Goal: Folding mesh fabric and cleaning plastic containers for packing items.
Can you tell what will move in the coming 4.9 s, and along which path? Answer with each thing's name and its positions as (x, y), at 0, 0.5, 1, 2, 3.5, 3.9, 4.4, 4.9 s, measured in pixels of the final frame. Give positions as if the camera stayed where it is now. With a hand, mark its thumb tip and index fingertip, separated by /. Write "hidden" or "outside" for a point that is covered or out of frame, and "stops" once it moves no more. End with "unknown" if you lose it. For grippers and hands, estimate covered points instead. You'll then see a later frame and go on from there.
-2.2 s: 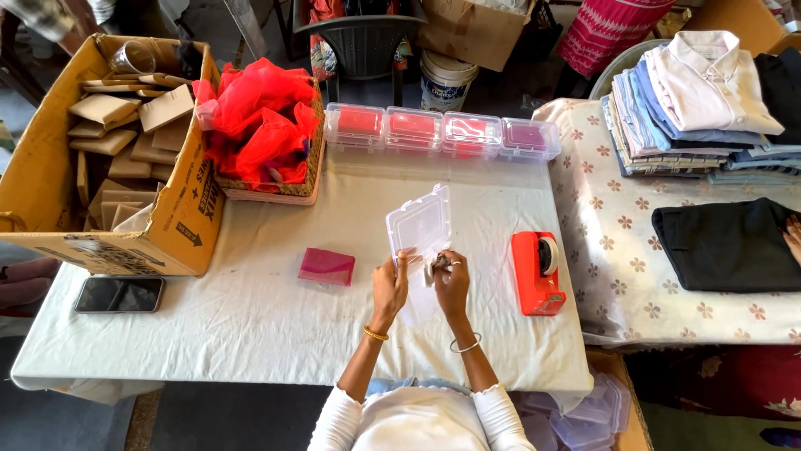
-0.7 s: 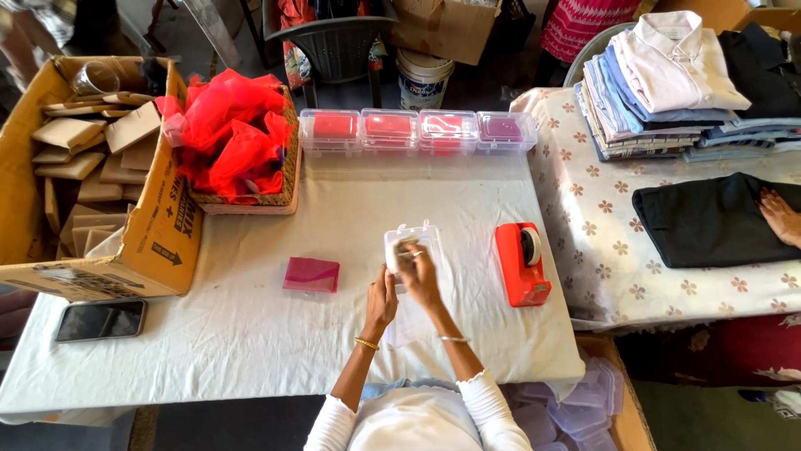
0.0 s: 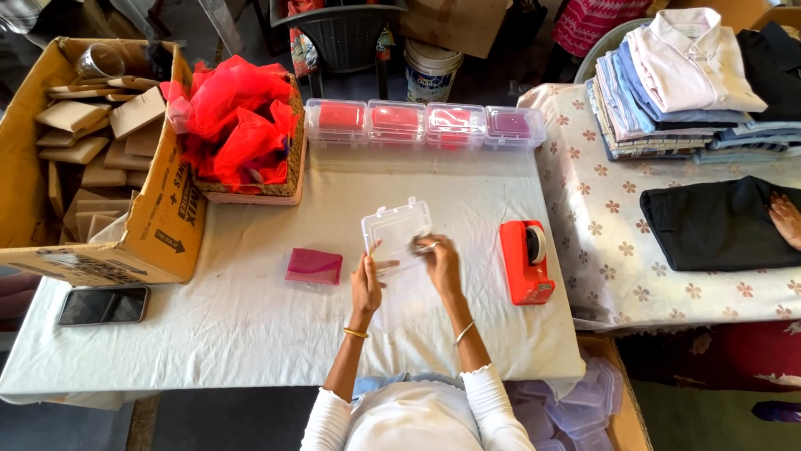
clear plastic hinged container: (402, 259) (396, 267) (399, 264) (404, 274) (399, 273) (398, 273) (398, 271) (395, 286)
small white wiping rag: (422, 246) (417, 249) (388, 251) (413, 233) (425, 232) (415, 228) (384, 249) (399, 241)
left hand: (369, 256)/(379, 239) (369, 254)/(378, 241) (379, 258)/(379, 251) (380, 261)/(391, 250) (370, 259)/(387, 248) (373, 262)/(383, 252) (372, 258)/(379, 257) (382, 264)/(388, 262)
right hand: (426, 254)/(418, 241) (418, 257)/(416, 247) (393, 262)/(390, 249) (415, 244)/(415, 232) (420, 240)/(428, 228) (412, 239)/(416, 228) (386, 259)/(383, 246) (401, 247)/(398, 233)

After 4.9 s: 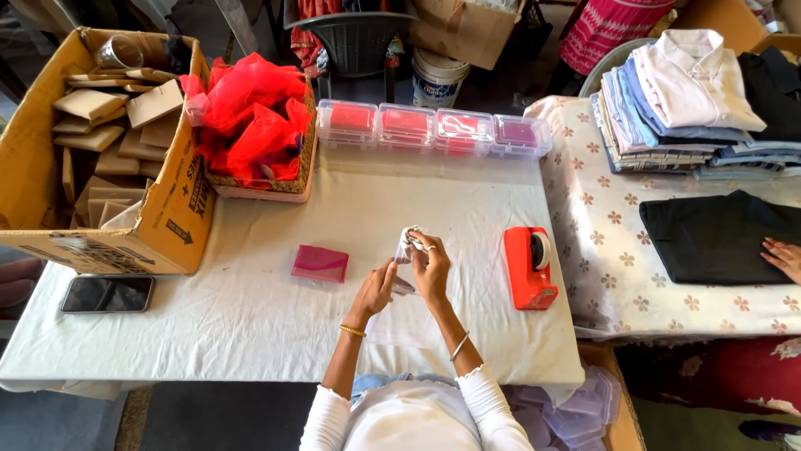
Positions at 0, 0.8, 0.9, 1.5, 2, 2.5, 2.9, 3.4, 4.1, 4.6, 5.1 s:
clear plastic hinged container: (404, 286) (415, 276) (415, 281) (411, 277) (408, 275) (396, 265) (394, 265) (405, 279) (408, 281) (410, 278) (407, 273)
small white wiping rag: (412, 241) (409, 247) (423, 240) (406, 259) (398, 256) (404, 260) (393, 257) (426, 239) (424, 238) (437, 235) (426, 245)
left hand: (393, 263)/(397, 262) (392, 257)/(397, 251) (398, 263)/(400, 257) (389, 259)/(394, 257) (382, 258)/(387, 253) (380, 257)/(383, 246) (383, 259)/(380, 243) (391, 263)/(396, 249) stops
right hand: (413, 247)/(412, 232) (407, 251)/(413, 235) (419, 242)/(429, 228) (411, 265)/(406, 252) (406, 266)/(399, 254) (415, 264)/(410, 254) (402, 267)/(401, 253) (427, 241)/(434, 231) (424, 245)/(426, 234) (435, 241)/(440, 229) (418, 255)/(429, 240)

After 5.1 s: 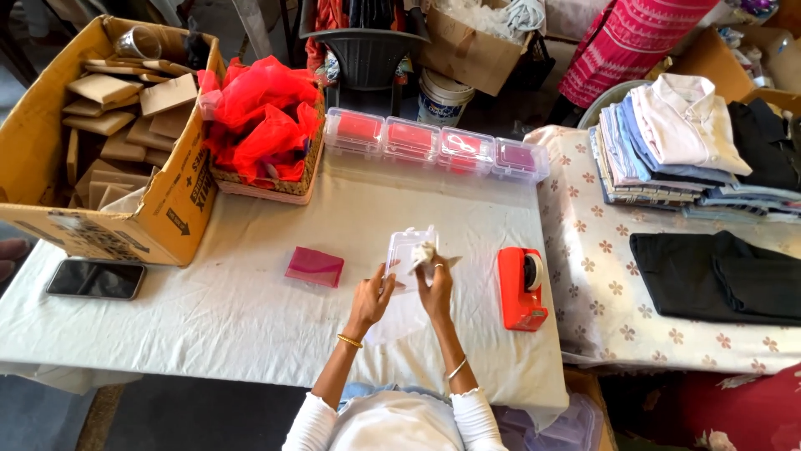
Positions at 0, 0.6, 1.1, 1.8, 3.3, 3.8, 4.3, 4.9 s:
clear plastic hinged container: (407, 282) (402, 279) (400, 290) (408, 298) hidden (393, 281) (401, 270) (400, 274)
small white wiping rag: (425, 256) (407, 262) (424, 275) (413, 270) (400, 229) (355, 257) (411, 234) (403, 240)
left hand: (395, 277)/(396, 261) (398, 273)/(392, 258) (387, 277)/(386, 264) (400, 310)/(388, 286) unknown
right hand: (417, 266)/(428, 251) (402, 270)/(411, 258) (422, 279)/(428, 270) (415, 276)/(419, 267) (665, 248)/(666, 227) (713, 263)/(708, 232) (410, 245)/(422, 235) (400, 252)/(408, 239)

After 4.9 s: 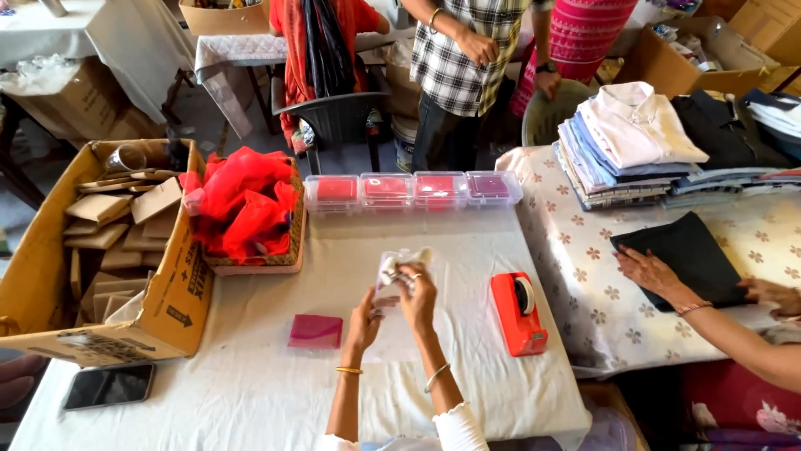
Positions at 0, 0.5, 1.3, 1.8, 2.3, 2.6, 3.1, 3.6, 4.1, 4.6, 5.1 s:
clear plastic hinged container: (399, 301) (395, 301) (377, 289) (381, 311) (390, 294) (384, 289) (383, 294) (379, 289) (389, 292) (395, 295) (389, 299)
small white wiping rag: (397, 269) (415, 269) (401, 278) (415, 271) (372, 294) (365, 292) (374, 291) (374, 276) (375, 277) (382, 282) (408, 264)
left hand: (374, 314)/(382, 279) (371, 314)/(374, 280) (351, 310)/(353, 278) (355, 315)/(364, 278) (360, 316)/(361, 278) (359, 309)/(357, 275) (365, 311)/(360, 277) (363, 309)/(354, 275) (378, 307)/(366, 274) (373, 319)/(365, 281) (368, 322)/(369, 276)
right hand: (396, 280)/(401, 268) (414, 277)/(421, 266) (397, 285)/(407, 277) (412, 277)/(419, 266) (376, 301)/(375, 289) (366, 302)/(368, 288) (381, 298)/(380, 285) (373, 288)/(379, 281) (377, 287)/(379, 276) (380, 287)/(385, 276) (413, 275)/(414, 264)

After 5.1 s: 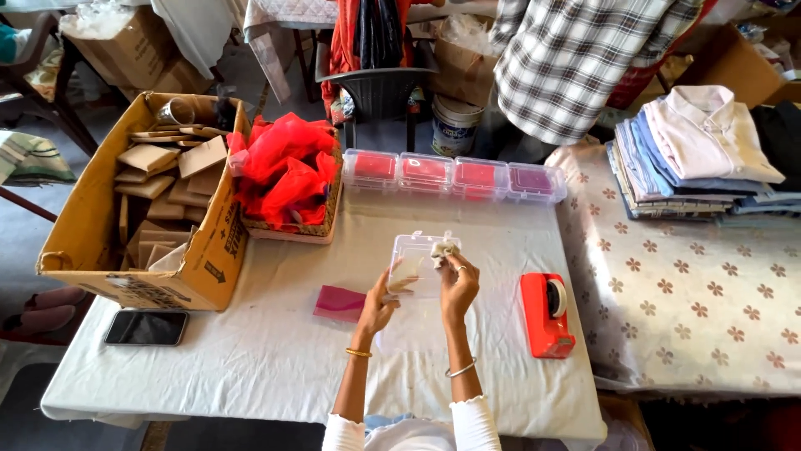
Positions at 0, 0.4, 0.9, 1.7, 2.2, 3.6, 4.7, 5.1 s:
clear plastic hinged container: (419, 286) (424, 303) (427, 303) (424, 300) (416, 294) (410, 303) (405, 296) (419, 280)
small white wiping rag: (442, 253) (430, 264) (425, 273) (405, 274) (410, 288) (441, 279) (418, 286) (423, 277)
left hand: (395, 306)/(402, 261) (398, 307)/(401, 271) (397, 311)/(402, 274) (392, 308)/(391, 276) (393, 304)/(396, 268) (388, 309)/(395, 274) (379, 303)/(384, 267) (415, 309)/(413, 273)
right hand: (446, 265)/(448, 254) (429, 270)/(434, 261) (419, 271)/(423, 263) (399, 278)/(404, 270) (408, 291)/(410, 283) (446, 282)/(448, 272) (416, 291)/(414, 282) (416, 282)/(423, 270)

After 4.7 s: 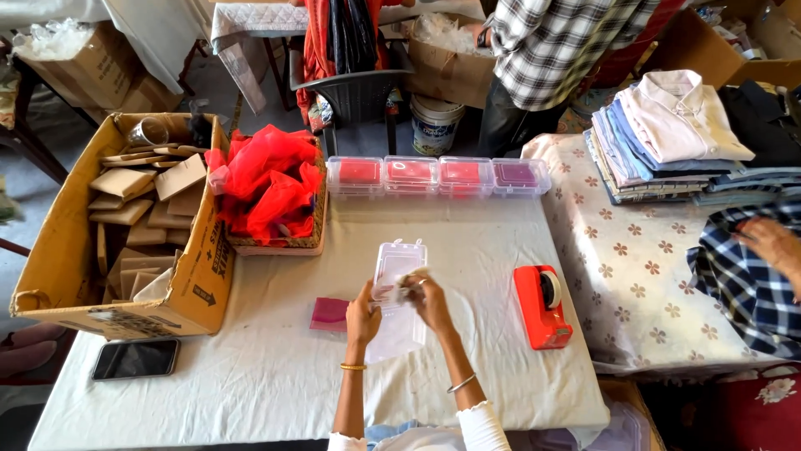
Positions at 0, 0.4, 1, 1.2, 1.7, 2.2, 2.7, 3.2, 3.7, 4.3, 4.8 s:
clear plastic hinged container: (397, 298) (409, 281) (408, 300) (392, 293) (412, 290) (428, 292) (417, 282) (410, 291) (409, 288) (421, 282) (435, 291)
small white wiping rag: (409, 287) (413, 277) (434, 288) (462, 269) (428, 269) (422, 265) (420, 283) (415, 296) (417, 295) (435, 292) (452, 286)
left hand: (372, 307)/(374, 271) (408, 310)/(402, 274) (386, 304)/(380, 290) (372, 293)/(372, 285) (388, 289)/(403, 279) (400, 290)/(406, 297) (397, 291)/(409, 289) (401, 300)/(407, 291) (402, 300)/(407, 296) (411, 298)/(418, 288) (430, 306)/(428, 294)
right hand: (407, 292)/(404, 283) (406, 283)/(413, 270) (439, 284)/(437, 271) (447, 268)/(463, 257) (418, 277)/(428, 264) (402, 290)/(402, 266) (409, 290)/(416, 265) (418, 295)/(420, 274) (430, 286)/(435, 270) (427, 288)/(446, 274) (435, 282)/(431, 280)

